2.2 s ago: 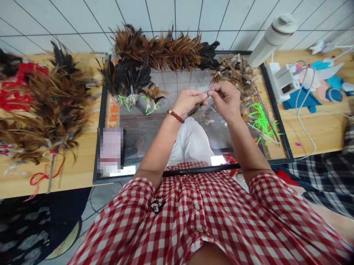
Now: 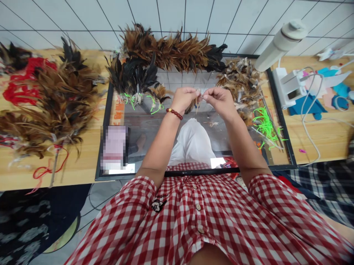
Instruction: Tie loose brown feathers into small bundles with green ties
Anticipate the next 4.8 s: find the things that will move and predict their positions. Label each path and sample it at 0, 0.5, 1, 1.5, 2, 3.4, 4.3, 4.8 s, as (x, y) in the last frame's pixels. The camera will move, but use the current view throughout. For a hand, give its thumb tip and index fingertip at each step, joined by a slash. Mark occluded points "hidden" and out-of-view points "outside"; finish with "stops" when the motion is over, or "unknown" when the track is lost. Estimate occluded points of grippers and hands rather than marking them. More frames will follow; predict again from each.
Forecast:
small bunch of brown feathers: (193, 102) (195, 104) (199, 105) (206, 112) (208, 114) (193, 120) stops
left hand: (204, 90)/(199, 96) (212, 92)/(203, 97) (213, 97)/(209, 100) (217, 105)/(214, 106) (218, 110)/(216, 114) (201, 107)/(197, 110) (200, 107)/(197, 111) (198, 106)/(195, 110)
right hand: (199, 96)/(203, 99) (208, 88)/(206, 87) (210, 98)/(212, 99) (217, 119)/(214, 120) (219, 110)/(217, 104) (227, 99)/(220, 99) (227, 108)/(220, 108) (238, 119)/(233, 116)

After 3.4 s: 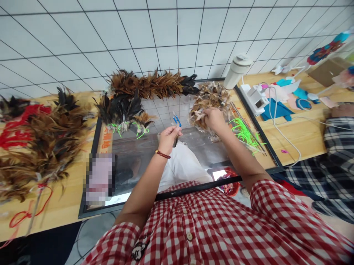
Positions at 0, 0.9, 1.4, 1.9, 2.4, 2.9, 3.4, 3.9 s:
right hand: (205, 115)/(200, 116) (207, 123)/(201, 124) (217, 131)/(213, 129) (190, 122)/(186, 119) (201, 106)/(198, 106) (209, 110)/(204, 112) (194, 107)/(192, 107) (192, 126)/(189, 126)

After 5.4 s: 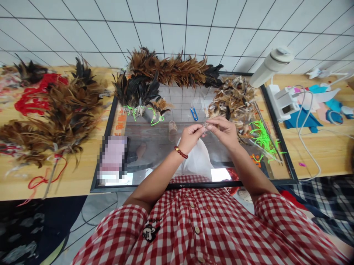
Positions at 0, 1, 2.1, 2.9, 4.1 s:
small bunch of brown feathers: (201, 132) (192, 134) (195, 133) (189, 132) (192, 135)
left hand: (209, 127)/(207, 132) (199, 120)/(197, 125) (204, 124)/(201, 132) (194, 118)/(194, 121) (203, 121)/(200, 125)
right hand: (206, 128)/(204, 123) (227, 92)/(226, 93) (199, 125)/(200, 125) (209, 120)/(208, 121) (208, 110)/(207, 111)

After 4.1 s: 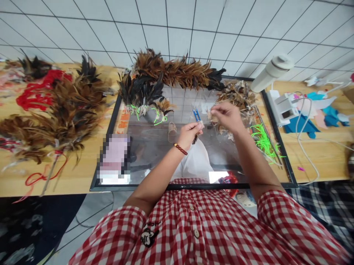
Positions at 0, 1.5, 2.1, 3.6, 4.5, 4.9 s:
left hand: (207, 122)/(204, 126) (208, 124)/(205, 130) (211, 125)/(206, 131) (211, 124)/(208, 132) (202, 119)/(201, 129) (197, 118)/(198, 126)
right hand: (212, 112)/(211, 113) (206, 120)/(206, 118) (206, 124)/(207, 123) (206, 125)/(206, 127) (219, 109)/(215, 110) (211, 115)/(211, 114)

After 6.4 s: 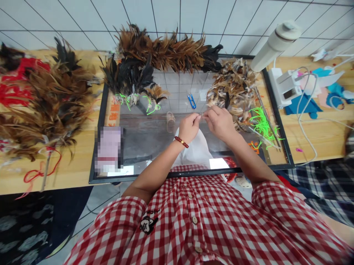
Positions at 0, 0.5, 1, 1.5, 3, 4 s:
dark feather: (227, 99) (227, 101) (244, 93) (201, 127) (203, 125) hidden
left hand: (200, 117)/(201, 123) (201, 118)/(203, 124) (197, 109)/(197, 116) (199, 111)/(197, 116) (207, 112)/(202, 122) (205, 113)/(202, 122)
right hand: (204, 116)/(202, 117) (231, 100)/(233, 102) (242, 92)/(242, 92) (203, 127)/(197, 130) (211, 115)/(211, 116) (212, 114)/(207, 110)

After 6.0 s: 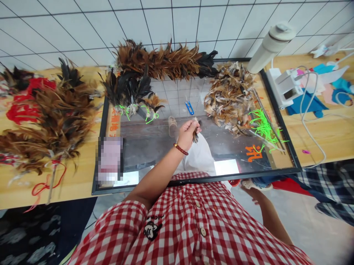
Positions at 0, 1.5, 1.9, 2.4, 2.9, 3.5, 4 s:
small bunch of brown feathers: (195, 132) (196, 127) (197, 124) (200, 129) (200, 132) (176, 117) (176, 117)
left hand: (200, 118)/(197, 127) (200, 114)/(196, 126) (199, 116)/(197, 125) (205, 118)/(200, 128) (206, 119)/(204, 128) (175, 103)/(178, 110) (172, 106)/(175, 109)
right hand: (242, 189)/(252, 194) (198, 121)/(202, 122) (194, 122)/(201, 124) (198, 124)/(200, 118) (202, 127)/(205, 124) (190, 109)/(192, 109) (201, 125)/(198, 123)

